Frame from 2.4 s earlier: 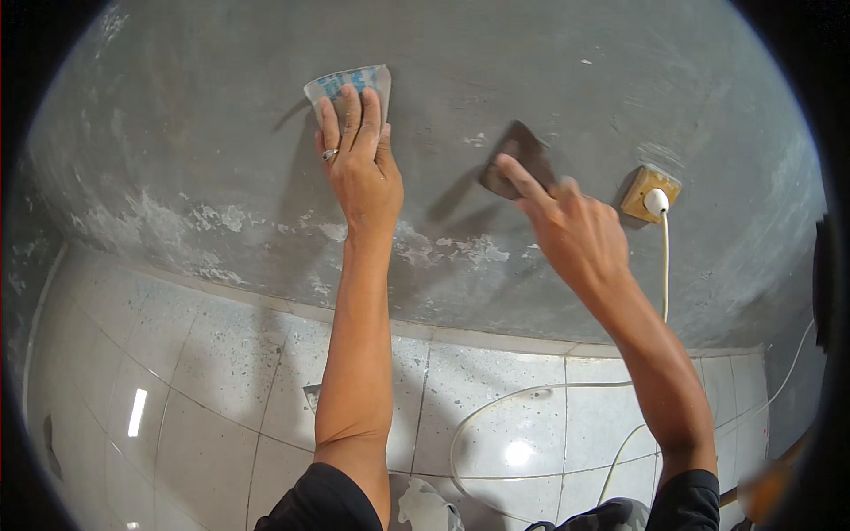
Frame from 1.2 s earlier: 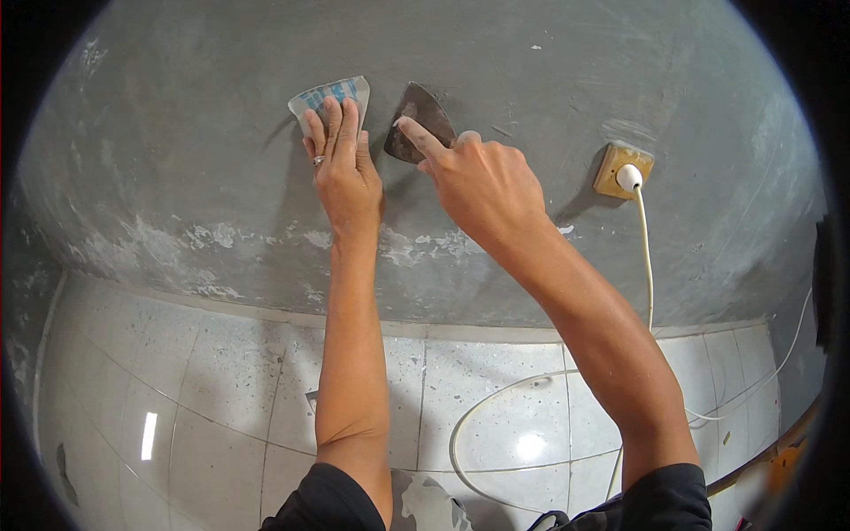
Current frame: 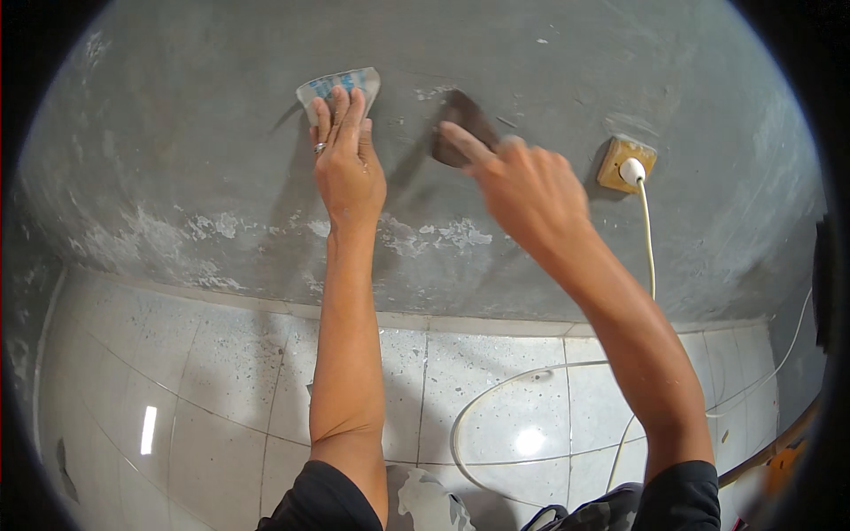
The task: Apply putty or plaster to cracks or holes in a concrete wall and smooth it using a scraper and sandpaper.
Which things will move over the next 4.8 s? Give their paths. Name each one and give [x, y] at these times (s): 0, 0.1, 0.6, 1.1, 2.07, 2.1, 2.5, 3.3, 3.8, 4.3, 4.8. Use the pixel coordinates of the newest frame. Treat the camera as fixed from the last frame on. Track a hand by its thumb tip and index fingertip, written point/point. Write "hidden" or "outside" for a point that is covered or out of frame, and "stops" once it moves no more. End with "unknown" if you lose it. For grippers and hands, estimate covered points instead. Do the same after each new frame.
wide dark metal scraper: [466, 133] [496, 140] [524, 128] [527, 106] [486, 94] [497, 98] [496, 102] [439, 105] [466, 127] [474, 147] [432, 149]
right hand: [471, 168]/[449, 123] [489, 172]/[467, 125] [535, 169]/[530, 94] [532, 146]/[511, 102] [484, 128]/[460, 93] [493, 132]/[471, 97] [499, 137]/[472, 105] [457, 141]/[434, 109] [469, 163]/[449, 129] [474, 180]/[450, 147] [457, 181]/[420, 149]

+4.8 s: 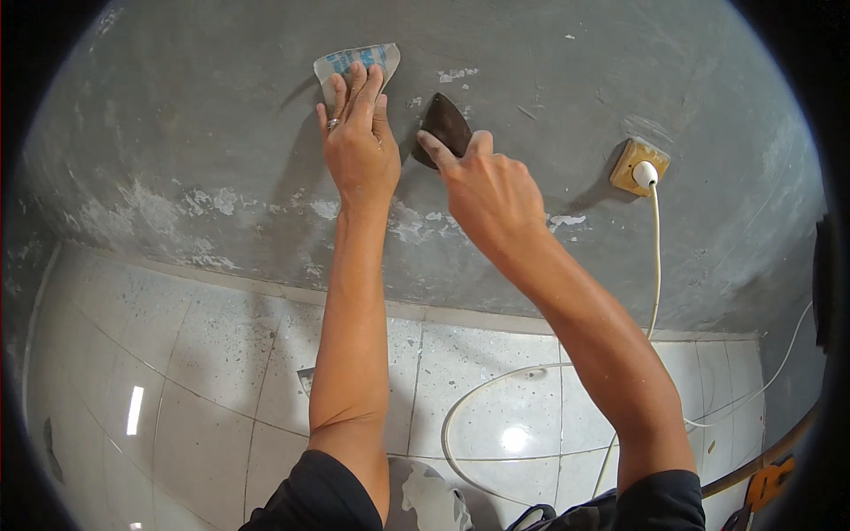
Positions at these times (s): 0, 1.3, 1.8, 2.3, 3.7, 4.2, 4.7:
sandpaper sheet with blue print: hidden [355, 72] [355, 70] [373, 71] [370, 73] [377, 74] [381, 83]
wide dark metal scraper: [444, 134] [463, 147] [493, 149] [548, 160] [541, 145] [549, 173] [499, 151]
right hand: [467, 169]/[431, 134] [468, 178]/[447, 149] [496, 180]/[476, 148] [538, 188]/[530, 148] [536, 183]/[530, 140] [531, 199]/[525, 156] [494, 183]/[485, 140]

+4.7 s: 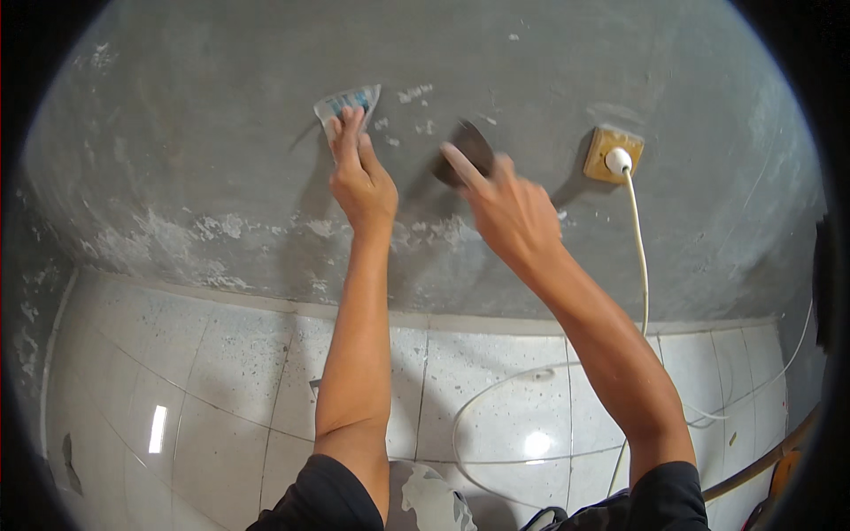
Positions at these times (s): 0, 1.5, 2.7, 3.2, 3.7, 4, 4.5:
sandpaper sheet with blue print: [347, 112] [192, 163] [177, 178] [424, 113] [377, 110] [291, 120] [283, 93]
wide dark metal scraper: [465, 157] [351, 182] [306, 220] [508, 337] [512, 358] [519, 358] [506, 353]
left hand: [360, 132]/[351, 107] [198, 166]/[191, 160] [184, 181]/[181, 175] [449, 142]/[435, 105] [407, 140]/[394, 101] [352, 130]/[326, 100] [349, 102]/[315, 73]
right hand: [465, 187]/[450, 147] [358, 208]/[334, 177] [320, 236]/[308, 226] [516, 361]/[500, 335] [520, 382]/[511, 363] [525, 382]/[515, 360] [515, 377]/[503, 349]

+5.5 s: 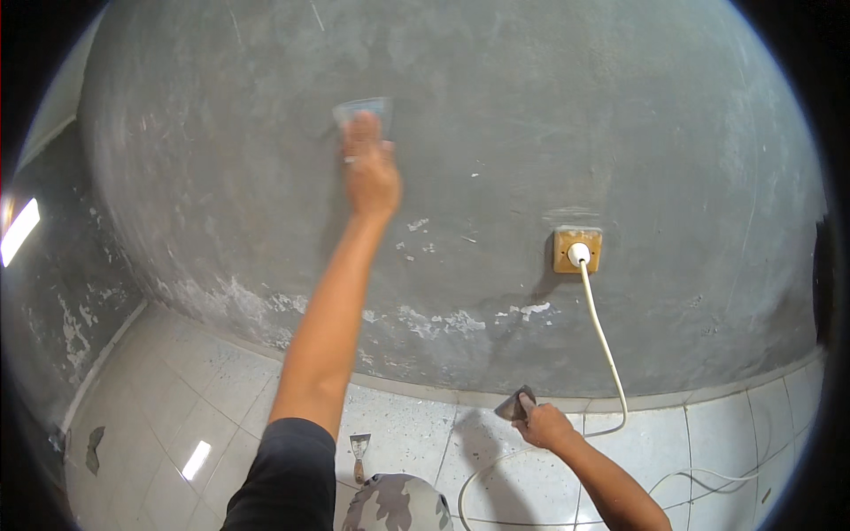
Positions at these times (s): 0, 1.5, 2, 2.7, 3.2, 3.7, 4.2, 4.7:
sandpaper sheet with blue print: [364, 122] [309, 6] [310, 1] outside outside outside stops
wide dark metal scraper: [518, 405] [472, 65] [456, 47] [458, 17] [470, 17] [472, 25] [464, 12] [497, 30]
left hand: [404, 146]/[388, 113] [315, 21]/[306, 4] unknown
right hand: [517, 427]/[525, 400] [475, 94]/[468, 57] [458, 75]/[457, 45] [456, 38]/[461, 13] [463, 40]/[469, 15] [463, 40]/[468, 18] [462, 35]/[464, 11] [498, 43]/[494, 17]

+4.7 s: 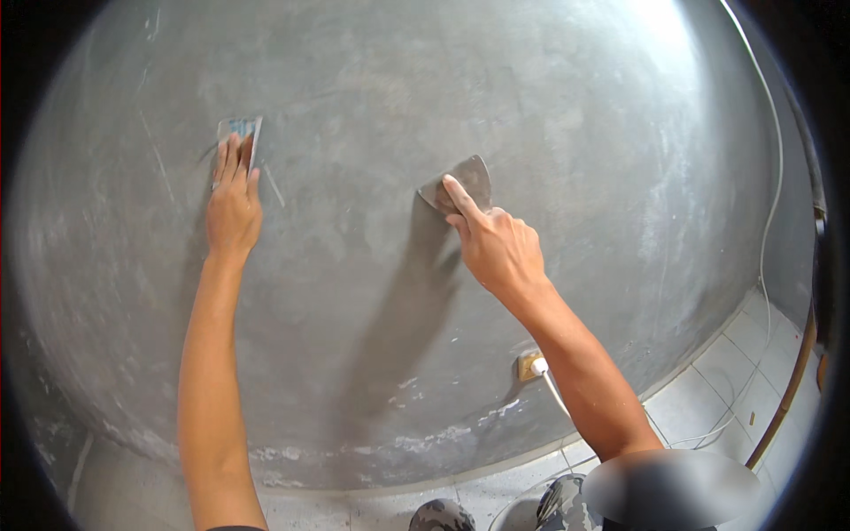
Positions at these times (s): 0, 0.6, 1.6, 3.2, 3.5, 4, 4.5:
sandpaper sheet with blue print: [239, 138] [244, 137] [217, 145] [402, 120] [408, 123] stops
wide dark metal scraper: [458, 189] [526, 145] [646, 194] [654, 263] [659, 259] [615, 314] [620, 306]
left hand: [255, 167]/[249, 135] [251, 166]/[245, 136] [220, 169]/[215, 142] [393, 149]/[416, 116] [398, 154]/[418, 120] [402, 154]/[423, 121] [402, 154]/[425, 123]
right hand: [461, 206]/[453, 171] [523, 166]/[518, 131] [649, 196]/[653, 185] [652, 271]/[655, 262] [655, 270]/[657, 264] [617, 319]/[627, 300] [613, 318]/[621, 302]

